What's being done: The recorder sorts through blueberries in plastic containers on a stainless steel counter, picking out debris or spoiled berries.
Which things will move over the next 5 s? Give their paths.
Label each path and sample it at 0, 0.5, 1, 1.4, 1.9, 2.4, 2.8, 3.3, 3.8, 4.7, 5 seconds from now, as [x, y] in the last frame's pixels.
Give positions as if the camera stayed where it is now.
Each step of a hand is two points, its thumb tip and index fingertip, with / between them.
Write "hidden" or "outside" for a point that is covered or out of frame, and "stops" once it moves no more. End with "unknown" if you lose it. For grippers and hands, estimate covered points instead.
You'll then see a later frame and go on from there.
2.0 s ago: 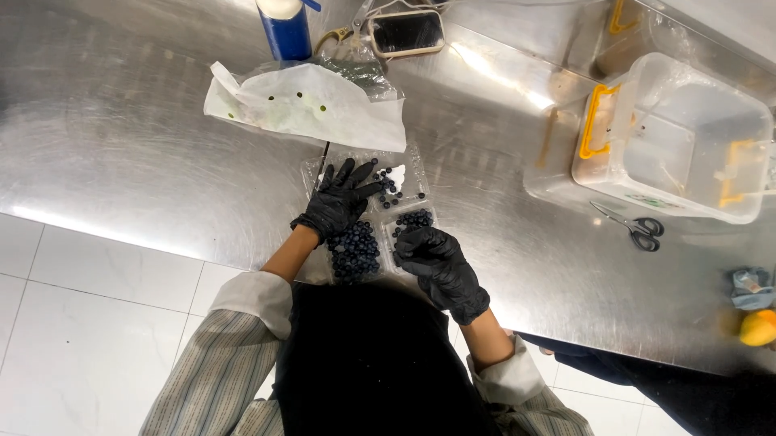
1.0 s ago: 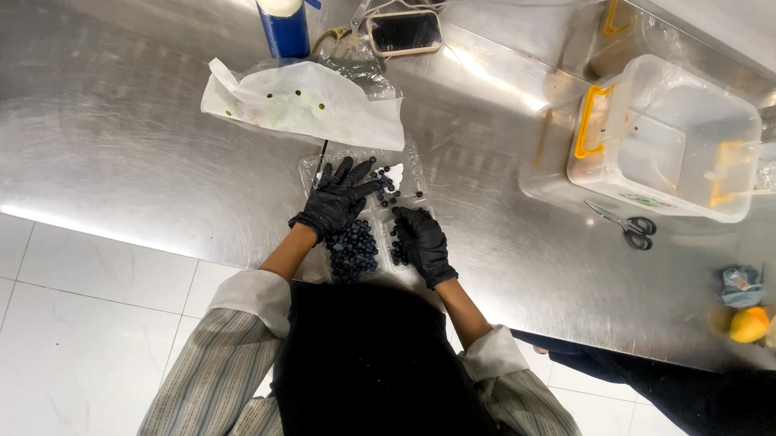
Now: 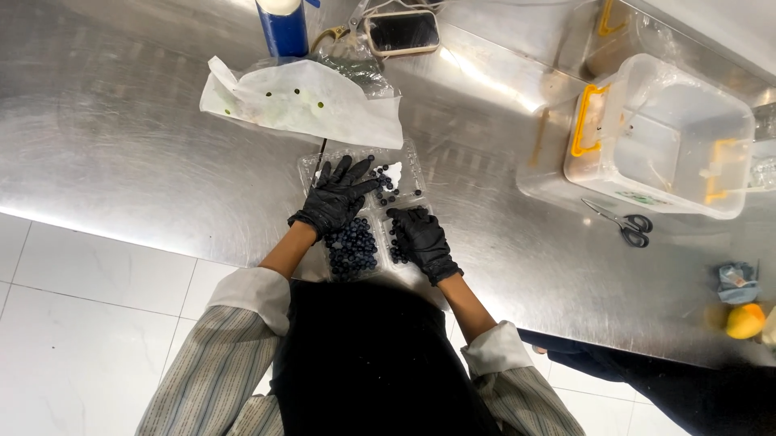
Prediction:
blueberry: hidden hidden hidden [396, 253] [398, 275] [401, 289] [403, 294] [395, 269] [398, 273] [353, 236] hidden
right hand: [398, 228]/[391, 212] [395, 233]/[389, 217] [413, 235]/[402, 223] [420, 266]/[407, 252] [427, 288]/[412, 276] [434, 314]/[440, 292] [438, 319]/[437, 302] [411, 272]/[406, 260] [419, 289]/[406, 268] [365, 234]/[358, 227] [401, 232]/[386, 217]

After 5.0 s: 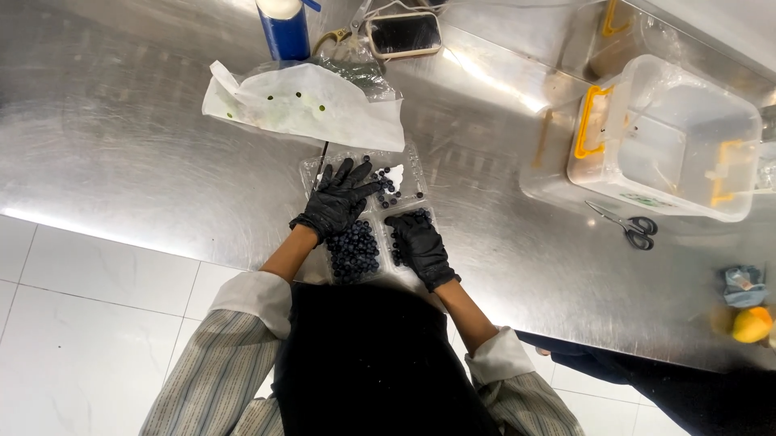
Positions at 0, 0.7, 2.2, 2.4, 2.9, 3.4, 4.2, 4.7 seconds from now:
right hand: [402, 234]/[387, 219] [381, 241]/[379, 227] [387, 227]/[387, 207] [391, 231]/[389, 213] [388, 226]/[386, 208] [392, 230]/[396, 215] [399, 241]/[394, 231] [391, 229]/[386, 219]

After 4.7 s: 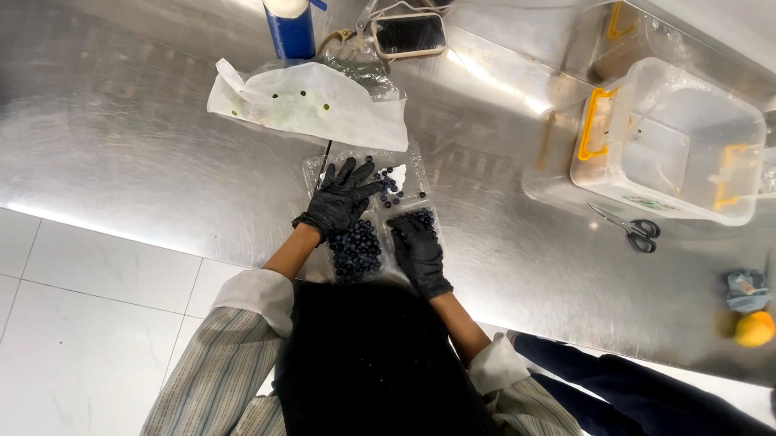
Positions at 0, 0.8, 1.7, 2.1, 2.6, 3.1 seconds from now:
blueberry: hidden hidden hidden hidden [393, 229] [375, 237]
right hand: [394, 230]/[389, 220] [391, 227]/[395, 218] [378, 239]/[377, 229] [406, 236]/[402, 222] [401, 235]/[395, 221] [380, 242]/[375, 235]

